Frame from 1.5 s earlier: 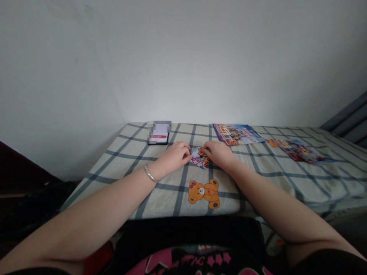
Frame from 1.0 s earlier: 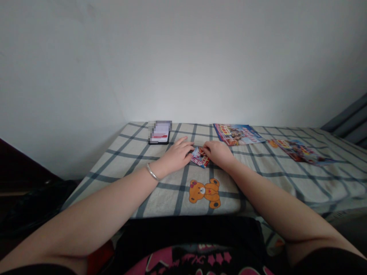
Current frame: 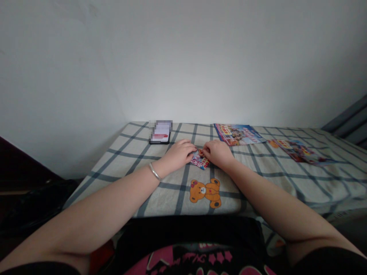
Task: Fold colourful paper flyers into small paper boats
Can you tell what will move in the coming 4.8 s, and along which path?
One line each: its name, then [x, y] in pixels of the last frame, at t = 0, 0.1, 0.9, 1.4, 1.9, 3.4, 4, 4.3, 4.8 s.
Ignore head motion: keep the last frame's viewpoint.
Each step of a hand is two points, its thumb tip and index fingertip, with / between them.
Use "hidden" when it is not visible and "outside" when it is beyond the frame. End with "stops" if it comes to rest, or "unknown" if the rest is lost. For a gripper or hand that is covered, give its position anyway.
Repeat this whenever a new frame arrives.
folded colourful paper flyer: [200, 158] [200, 159] [200, 160] [200, 159] [200, 159] [194, 154] [200, 149] [200, 152] [202, 153]
left hand: [193, 155]/[197, 152] [193, 154]/[197, 153] [196, 155]/[196, 152] [191, 157]/[195, 151] [190, 157]/[196, 150] [189, 145]/[188, 146] [192, 150]/[191, 152] [192, 155]/[193, 157] [189, 154]/[191, 155]
right hand: [203, 150]/[206, 153] [203, 150]/[205, 151] [201, 153]/[202, 152] [203, 155]/[204, 152] [208, 154]/[208, 153] [205, 151]/[203, 151] [210, 150]/[207, 151] [209, 154]/[205, 154] [211, 154]/[205, 151]

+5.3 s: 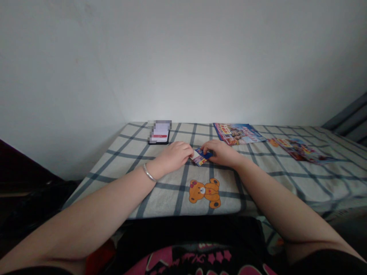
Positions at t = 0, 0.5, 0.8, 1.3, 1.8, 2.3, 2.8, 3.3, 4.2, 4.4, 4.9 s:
left hand: [189, 156]/[192, 158] [196, 166]/[199, 163] [195, 165]/[194, 159] [194, 161]/[193, 159] [192, 158]/[191, 157] [193, 159]/[189, 159] [194, 159]/[192, 160] [194, 158]/[193, 154] [195, 157]/[197, 159] [197, 159]/[198, 159] [197, 160]/[198, 158]
right hand: [210, 157]/[205, 156] [209, 156]/[199, 155] [207, 154]/[198, 153] [204, 159]/[200, 157] [206, 155]/[203, 155] [206, 158]/[206, 158] [204, 158]/[203, 162] [203, 153]/[206, 156] stops

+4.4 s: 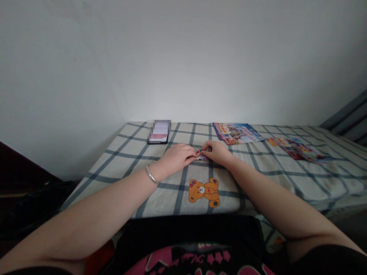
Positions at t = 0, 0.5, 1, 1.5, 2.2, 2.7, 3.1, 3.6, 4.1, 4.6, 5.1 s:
left hand: [197, 159]/[198, 159] [196, 159]/[198, 158] [196, 159]/[198, 158] [196, 159]/[198, 160] [190, 160]/[193, 163] [187, 161]/[192, 162] [187, 162]/[193, 163] [188, 161]/[193, 160] [195, 163]/[195, 158] [189, 165]/[196, 154] [191, 164]/[193, 154]
right hand: [201, 153]/[203, 153] [202, 153]/[201, 152] [200, 158]/[199, 157] [200, 159]/[200, 157] [200, 159]/[200, 157] [200, 159]/[200, 157] [201, 159]/[200, 158] [200, 158]/[199, 157] stops

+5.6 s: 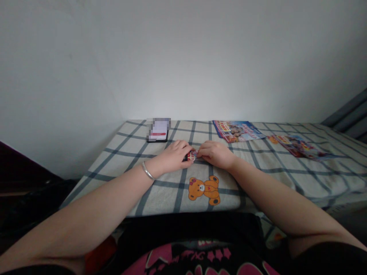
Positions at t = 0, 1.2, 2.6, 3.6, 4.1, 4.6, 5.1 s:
folded colourful paper flyer: [193, 155] [197, 155] [195, 153] [193, 149] [193, 147] [196, 151] [196, 153]
left hand: [192, 160]/[192, 152] [193, 158]/[194, 154] [191, 152]/[190, 154] [192, 151]/[190, 147] [193, 153]/[192, 144] [192, 150]/[193, 143] [191, 155]/[196, 147]
right hand: [201, 154]/[197, 158] [208, 151]/[204, 154] [200, 153]/[200, 154] [200, 151]/[198, 150] [198, 150]/[199, 151] [200, 150]/[201, 151] [204, 150]/[201, 149]

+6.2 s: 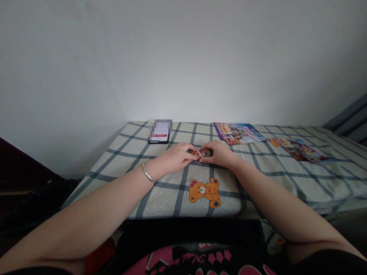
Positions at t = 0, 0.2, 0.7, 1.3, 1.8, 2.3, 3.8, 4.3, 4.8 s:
left hand: [192, 159]/[198, 162] [193, 159]/[199, 160] [193, 158]/[196, 157] [194, 157]/[194, 155] [194, 156]/[193, 150] [195, 154]/[196, 148] [195, 148]/[192, 153] [196, 150]/[192, 154] [195, 150]/[192, 151]
right hand: [199, 161]/[199, 153] [199, 161]/[199, 153] [199, 163]/[204, 157] [199, 162]/[202, 157] [198, 162]/[205, 158] [199, 162]/[202, 153] [195, 156]/[201, 157] [196, 156]/[201, 156] [199, 149]/[199, 151]

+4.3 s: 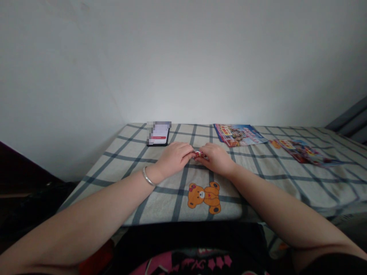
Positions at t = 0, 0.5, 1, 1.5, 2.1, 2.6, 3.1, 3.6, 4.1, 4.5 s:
left hand: [195, 153]/[191, 157] [194, 153]/[192, 154] [194, 153]/[193, 154] [193, 152]/[192, 154] [189, 153]/[191, 153] [191, 154]/[191, 154] [188, 151]/[186, 152] [186, 150]/[191, 147] [192, 153]/[195, 155] [194, 155]/[195, 158]
right hand: [195, 159]/[200, 159] [198, 152]/[199, 154] [197, 154]/[198, 154] [198, 152]/[199, 154] [201, 151]/[201, 152] [203, 151]/[202, 150] [205, 150]/[207, 150] [210, 152]/[202, 155] [199, 161]/[200, 157] [202, 156]/[201, 157]

